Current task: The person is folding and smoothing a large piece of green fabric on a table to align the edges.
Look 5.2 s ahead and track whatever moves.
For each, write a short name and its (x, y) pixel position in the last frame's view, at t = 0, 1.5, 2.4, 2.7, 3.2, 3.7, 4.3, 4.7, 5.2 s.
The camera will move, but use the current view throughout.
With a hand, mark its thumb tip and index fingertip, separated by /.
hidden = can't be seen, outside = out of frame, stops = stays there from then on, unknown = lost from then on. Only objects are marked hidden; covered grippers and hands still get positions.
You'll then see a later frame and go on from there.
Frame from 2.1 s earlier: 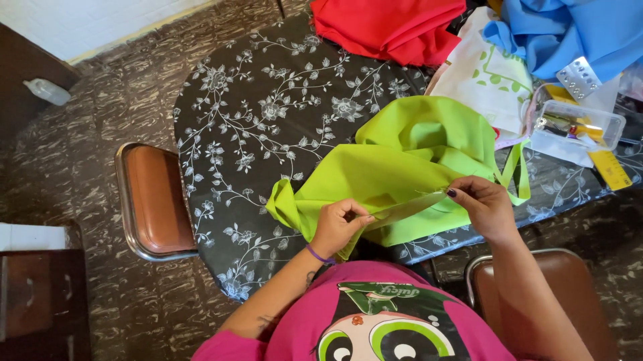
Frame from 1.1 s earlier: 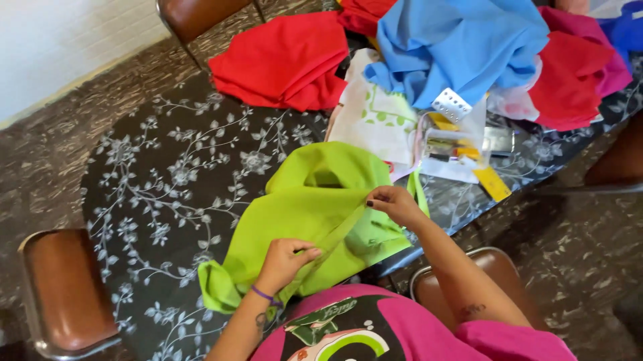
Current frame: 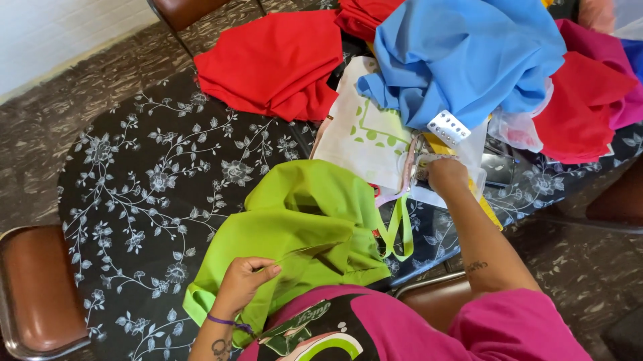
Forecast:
large lime green fabric: (296, 236) (293, 238) (288, 240) (289, 240) (279, 241) (278, 241) (279, 239) (271, 246) (272, 247)
left hand: (279, 268)/(280, 265) (276, 268)/(277, 265) (279, 264)/(277, 263) (282, 261)/(280, 260) (280, 264)/(278, 257) (278, 263)/(277, 256) (271, 261)/(272, 253) (251, 283)/(234, 267) (285, 300)/(280, 292)
right hand: (432, 176)/(437, 179) (408, 155)/(402, 147) (409, 153)/(401, 152) (393, 139)/(390, 137) (294, 262)/(299, 258) (293, 267)/(298, 264) (287, 254)/(279, 241) (295, 239)/(288, 236) (287, 237)/(284, 234)

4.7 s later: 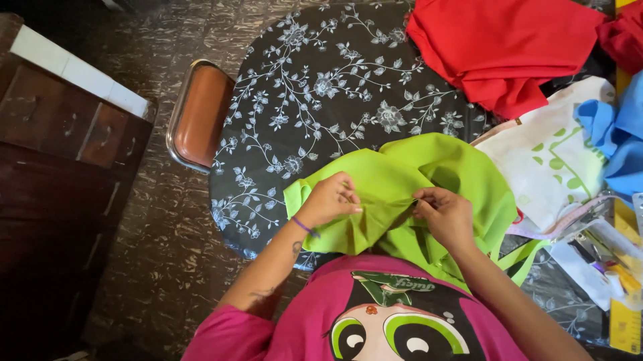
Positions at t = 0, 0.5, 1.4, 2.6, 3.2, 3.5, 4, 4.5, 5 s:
large lime green fabric: (397, 196) (394, 198) (388, 203) (353, 170) (346, 160) (351, 181) (371, 199) (386, 201) (380, 189)
left hand: (361, 212)/(354, 191) (375, 246)/(373, 236) (363, 203)/(364, 202) (231, 78)/(230, 81) (118, 84)/(140, 94) (274, 101)/(271, 94) (278, 211)/(273, 210) (311, 165)/(307, 159) (302, 135)/(305, 139)
right hand: (421, 205)/(416, 198) (415, 199)/(412, 194) (403, 189)/(404, 184) (456, 156)/(467, 147) (535, 154)/(534, 152) (457, 144)/(469, 139) (384, 191)/(383, 182) (321, 211)/(314, 207) (338, 220)/(336, 214)

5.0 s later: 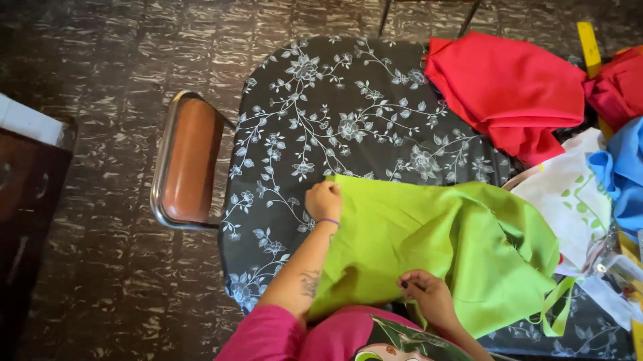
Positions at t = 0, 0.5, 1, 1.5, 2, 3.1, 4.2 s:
large lime green fabric: (437, 246) (428, 243) (422, 243) (422, 248) (428, 242) (432, 239) (433, 235)
left hand: (334, 187)/(337, 190) (339, 191)/(311, 179) (327, 171)/(321, 171) (335, 165)/(329, 165) (343, 171)/(337, 168) (339, 174)/(339, 173) (343, 174)/(344, 173)
right hand: (404, 286)/(402, 281) (407, 243)/(404, 231) (409, 212)/(403, 206) (397, 198)/(392, 193) (366, 183)/(364, 178) (361, 182)/(358, 178) (361, 181)/(357, 169)

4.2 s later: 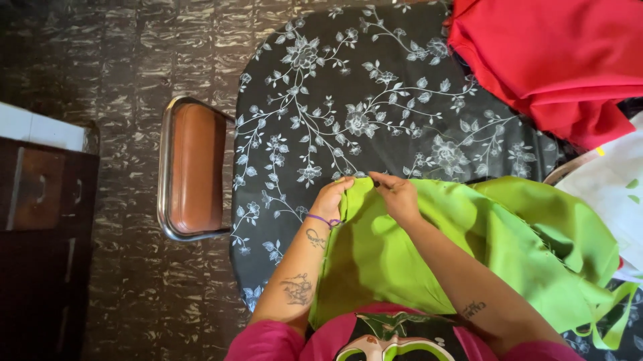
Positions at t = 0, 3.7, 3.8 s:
large lime green fabric: (462, 251) (398, 245) (397, 257)
right hand: (376, 188)/(371, 175) outside outside

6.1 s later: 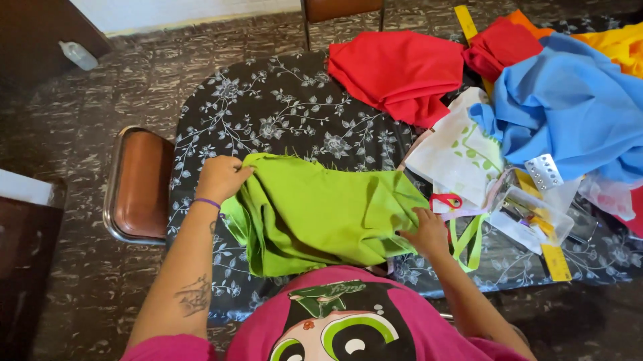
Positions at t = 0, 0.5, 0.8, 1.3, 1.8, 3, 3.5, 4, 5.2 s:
large lime green fabric: (321, 213) (323, 215) (321, 215) (318, 203) (273, 170) (329, 188) (288, 244) (368, 187) (243, 179)
left hand: (251, 171)/(236, 182) (242, 176)/(223, 189) (236, 177)/(220, 192) (221, 170)/(210, 184) (131, 111)/(108, 142) (89, 136)/(74, 129) (38, 192)/(12, 160) (180, 271)/(178, 257) (107, 234)/(113, 239)
right hand: (397, 234)/(410, 209) (423, 205)/(422, 201) (419, 189)/(417, 188) (431, 163)/(432, 159) (490, 165)/(503, 169) unknown

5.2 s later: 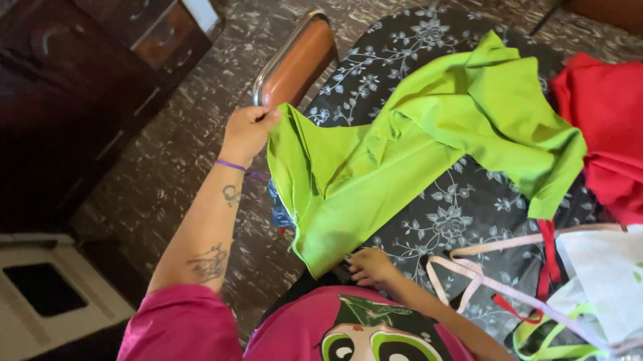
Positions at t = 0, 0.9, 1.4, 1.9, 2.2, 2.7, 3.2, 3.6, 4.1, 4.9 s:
large lime green fabric: (412, 145) (387, 220) (404, 170) outside (480, 120) (437, 174) (432, 175) (427, 175) (431, 166) (431, 166)
pale pink ribbon: (492, 281) (492, 281) (492, 281) (492, 281) (492, 281) (492, 281) (492, 281) (492, 281) (492, 281) (585, 300)
left hand: (280, 112)/(277, 118) (237, 237)/(239, 241) (364, 92)/(360, 95) outside (294, 127)/(296, 123) (303, 208)/(303, 208) (296, 217)/(294, 214) (303, 218)/(309, 199) (352, 249)/(360, 218) (353, 251)/(364, 218)
right hand: (348, 259)/(352, 260) outside (577, 170)/(572, 179) unknown

